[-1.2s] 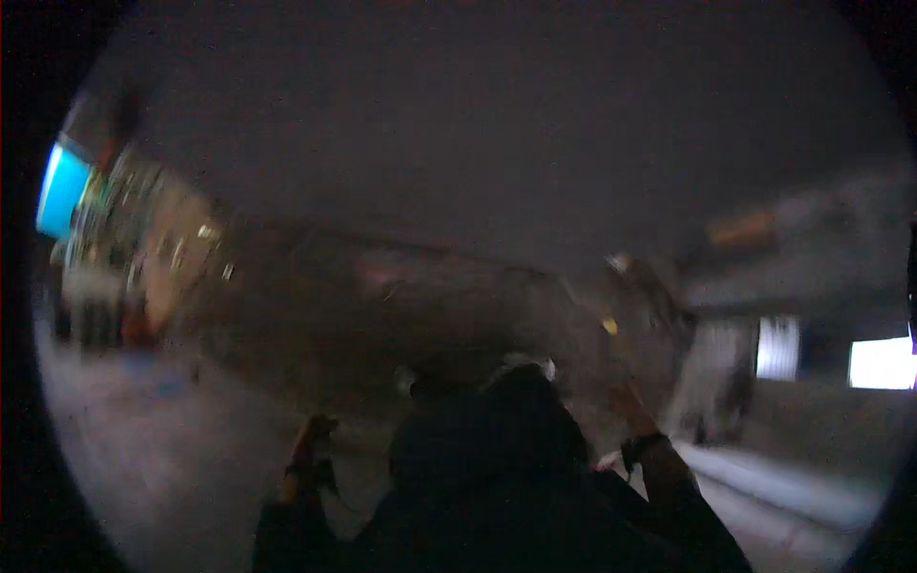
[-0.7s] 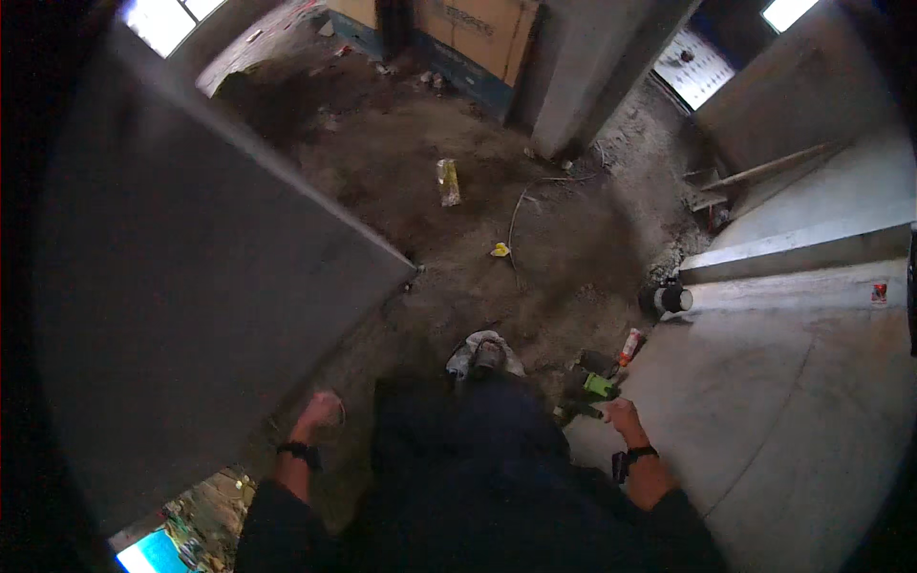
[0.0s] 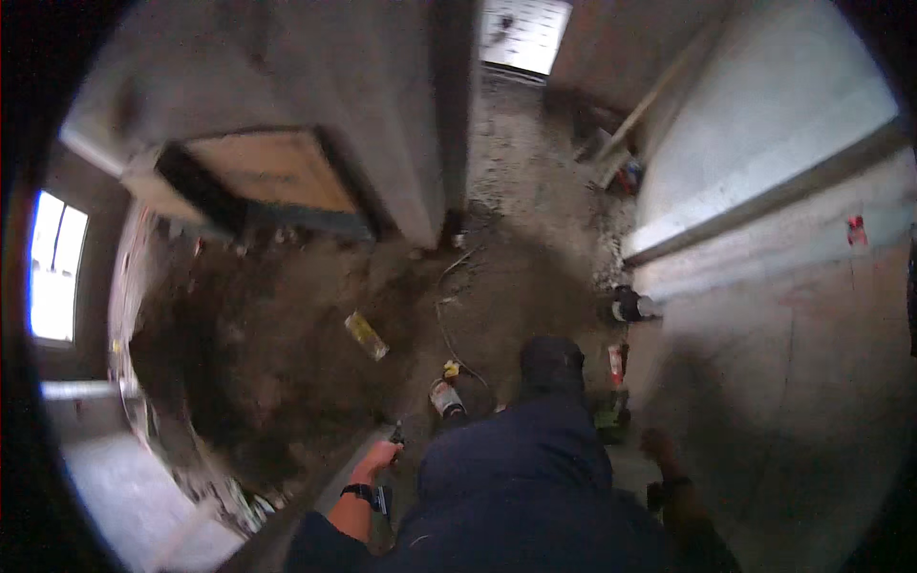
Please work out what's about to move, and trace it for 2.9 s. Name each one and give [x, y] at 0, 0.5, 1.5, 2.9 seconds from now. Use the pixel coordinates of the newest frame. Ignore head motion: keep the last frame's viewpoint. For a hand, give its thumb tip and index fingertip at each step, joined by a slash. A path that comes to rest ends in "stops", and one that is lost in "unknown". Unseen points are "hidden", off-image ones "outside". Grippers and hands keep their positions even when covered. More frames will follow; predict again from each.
left hand: [399, 447]/[393, 452] [427, 308]/[424, 309] [496, 92]/[494, 98] [338, 37]/[338, 43]
right hand: [646, 437]/[644, 437] [661, 326]/[656, 331] [659, 110]/[663, 115] outside

